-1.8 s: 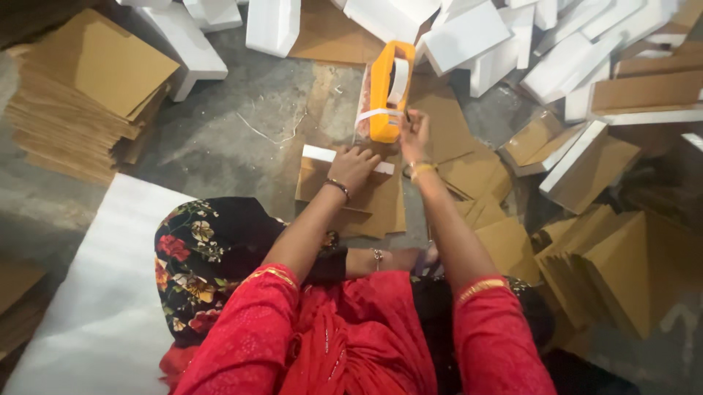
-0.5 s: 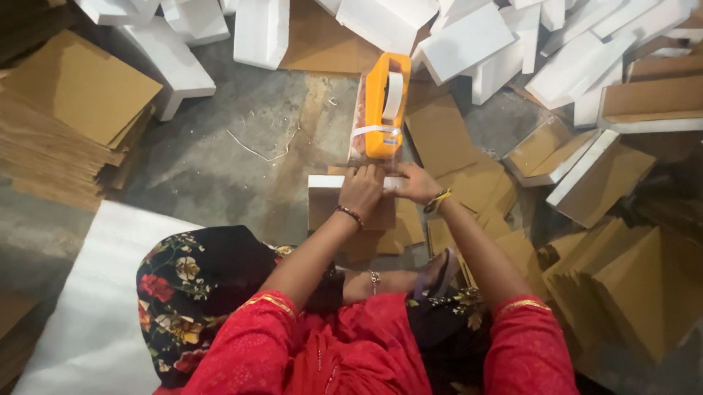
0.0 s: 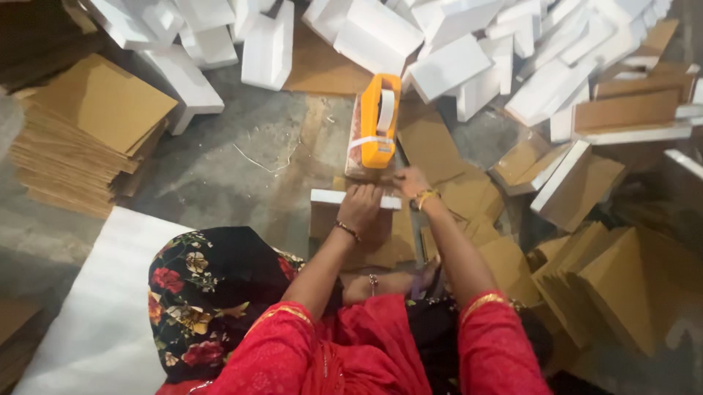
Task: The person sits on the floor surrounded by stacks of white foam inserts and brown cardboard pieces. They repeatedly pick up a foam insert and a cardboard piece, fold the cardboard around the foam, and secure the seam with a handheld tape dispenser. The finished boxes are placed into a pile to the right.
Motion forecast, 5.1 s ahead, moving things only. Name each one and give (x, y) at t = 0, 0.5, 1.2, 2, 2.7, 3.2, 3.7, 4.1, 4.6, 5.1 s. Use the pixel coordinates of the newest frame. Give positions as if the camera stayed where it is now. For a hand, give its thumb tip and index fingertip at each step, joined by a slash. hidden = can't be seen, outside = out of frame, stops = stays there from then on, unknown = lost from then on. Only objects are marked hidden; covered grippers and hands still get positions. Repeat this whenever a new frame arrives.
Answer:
cardboard-covered foam corner: (351, 215) (354, 219) (383, 205) stops
left hand: (376, 198)/(375, 197) (381, 204)/(380, 202) (350, 180)/(355, 176) (357, 190)/(362, 180) (369, 147)/(365, 143) (374, 133)/(358, 131) (386, 172)/(380, 173) (367, 201)/(359, 206) (355, 199)/(341, 186) (371, 161)/(367, 165)
right hand: (388, 181)/(382, 178) (386, 195)/(384, 194) (411, 195)/(405, 183) (398, 184)/(390, 179) (396, 187)/(391, 176) (399, 182)/(390, 173) (394, 189)/(392, 177) stops

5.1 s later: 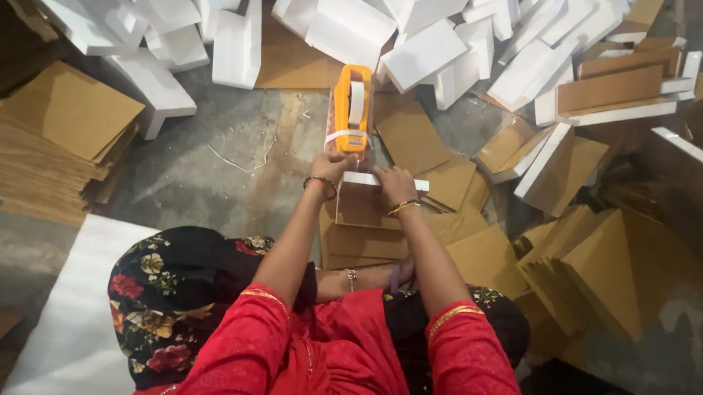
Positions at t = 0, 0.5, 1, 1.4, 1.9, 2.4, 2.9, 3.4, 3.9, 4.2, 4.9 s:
cardboard-covered foam corner: (373, 200) (375, 207) (379, 175) (385, 155) (342, 179) (334, 186) (332, 190) (344, 199) (362, 196) (369, 190) (367, 189)
left hand: (355, 157)/(353, 161) (342, 188)/(335, 183) (345, 161)/(348, 167) (359, 164)/(341, 143) (308, 167)/(317, 153) (334, 173)/(341, 158) (333, 178)/(342, 166) (347, 184)/(359, 180) (362, 178)/(364, 166) (360, 114)/(344, 110) (346, 180)/(329, 179)
right hand: (380, 184)/(374, 173) (377, 191)/(370, 182) (392, 171)/(408, 153) (409, 144)/(415, 135) (375, 127)/(372, 133) (364, 178)/(377, 189) (357, 179)/(366, 163) (378, 186)/(377, 185) (382, 171)/(377, 168) (403, 172)/(397, 166) (399, 178)/(393, 167)

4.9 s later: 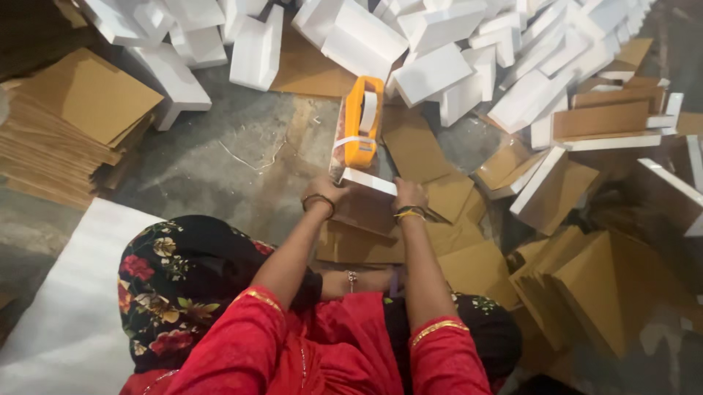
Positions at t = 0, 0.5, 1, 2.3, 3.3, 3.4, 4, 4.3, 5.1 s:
white L-shaped foam insert: (431, 75) (431, 75) (431, 75) (431, 75) (418, 212) (413, 218) (385, 233) (374, 237) (376, 233)
brown cardboard sheet: (357, 246) (357, 246) (357, 246) (367, 226) (361, 240) (361, 236) (367, 208) stops
left hand: (349, 191)/(333, 189) (363, 178)/(361, 171) (344, 180)/(336, 181) (371, 227)/(360, 234) (368, 234)/(356, 219) (362, 234)/(351, 211) (336, 206)/(336, 193) (340, 214)/(337, 189) (340, 203)/(335, 187)
right hand: (400, 192)/(394, 182) (396, 196)/(389, 186) (397, 200)/(390, 191) (470, 143)/(470, 139) (432, 236)/(427, 216) (430, 229)/(428, 189) (395, 229)/(392, 214) (385, 235)/(384, 217) (384, 233)/(372, 205)

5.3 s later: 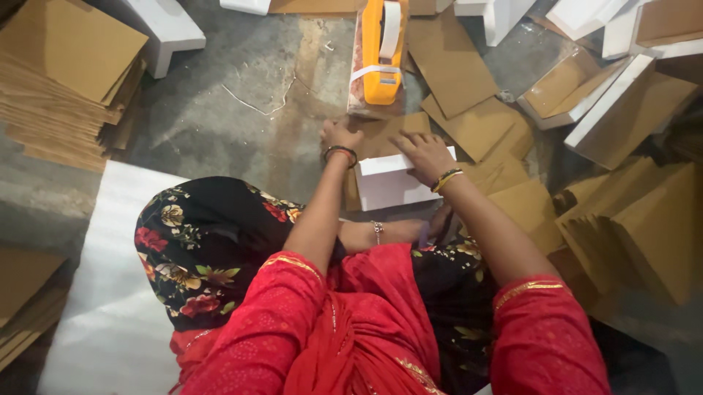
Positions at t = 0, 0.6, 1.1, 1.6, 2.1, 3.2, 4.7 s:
white L-shaped foam insert: (400, 180) (397, 182) (391, 160) (388, 159) (391, 159) (381, 177) (401, 124)
brown cardboard sheet: (384, 143) (380, 164) (382, 191) (382, 191) (382, 191) (382, 191) (400, 151)
tan cardboard sheet: (472, 127) (472, 127) (472, 127) (467, 117) (513, 36) (382, 149) (423, 111)
left hand: (361, 134)/(349, 118) (390, 175)/(379, 137) (360, 155)/(372, 135) (364, 157)/(376, 132) (367, 155)/(375, 132) (364, 142)/(358, 142) (358, 144)/(374, 116)
right hand: (410, 174)/(393, 137) (407, 169)/(401, 146) (479, 134)/(506, 104) (464, 146)/(475, 114) (510, 82)/(512, 65) (396, 173)/(389, 157) (431, 132)/(441, 110)

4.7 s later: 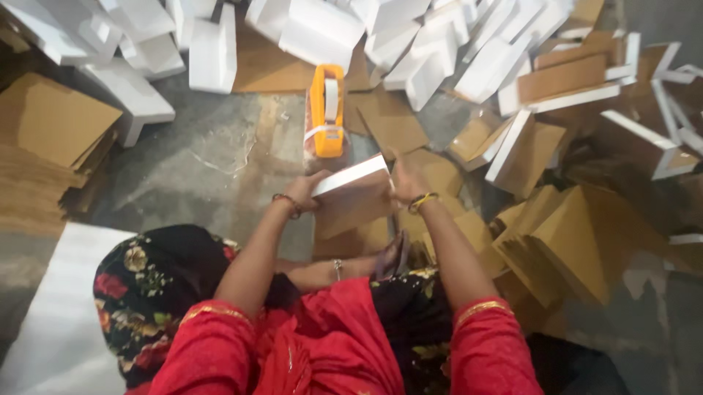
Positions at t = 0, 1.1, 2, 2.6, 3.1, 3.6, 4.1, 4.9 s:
white L-shaped foam insert: (351, 182) (351, 172) (316, 189) (317, 189) (315, 190) (322, 195) (320, 195) (316, 186)
brown cardboard sheet: (354, 206) (346, 202) (314, 211) (317, 211) (315, 212) (319, 214) (321, 214) (326, 213)
tan cardboard sheet: (368, 170) (350, 159) (317, 177) (320, 175) (317, 176) (324, 181) (322, 179) hidden
left hand: (316, 203)/(328, 177) (326, 190)/(318, 168) (324, 192)/(333, 176) (322, 188)/(331, 176) (319, 193)/(328, 175) (323, 192)/(337, 183) (316, 201)/(333, 182) (321, 192)/(323, 169)
right hand: (379, 188)/(385, 169) (371, 193)/(376, 180) (350, 191)/(348, 176) (352, 186)/(360, 194) (351, 200)/(365, 180) (348, 178)/(347, 179) (360, 175)/(354, 176) (360, 194)/(352, 183)

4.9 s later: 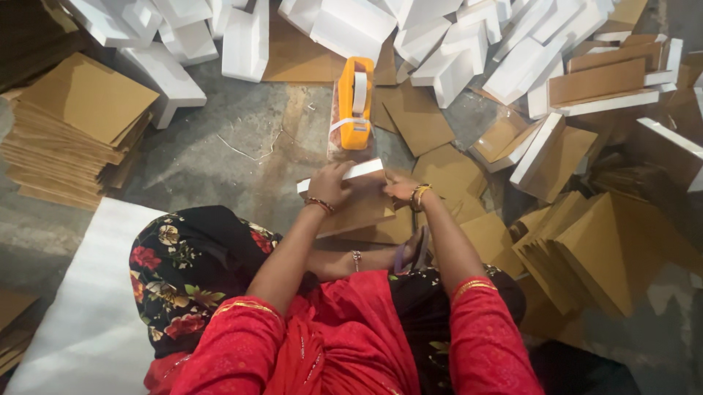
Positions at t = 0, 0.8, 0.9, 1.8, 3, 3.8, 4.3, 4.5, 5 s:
white L-shaped foam insert: (343, 180) (343, 183) (343, 183) (346, 202) (349, 170) (343, 170) (340, 173) stops
brown cardboard sheet: (351, 207) (352, 210) (352, 210) (349, 222) (345, 190) (349, 190) (349, 192) stops
left hand: (349, 186)/(352, 163) (354, 191)/(354, 168) (354, 193)/(354, 169) (354, 209)/(365, 190) (362, 183)/(360, 170) (357, 182)/(362, 161) (356, 186)/(351, 170) stops
right hand: (385, 191)/(378, 180) (383, 194)/(375, 183) (384, 194)/(376, 184) (376, 184)/(371, 195) (374, 181)/(384, 196) (368, 151)/(369, 158) (360, 137)/(364, 143) (359, 143)/(366, 146) (364, 143)/(368, 143)

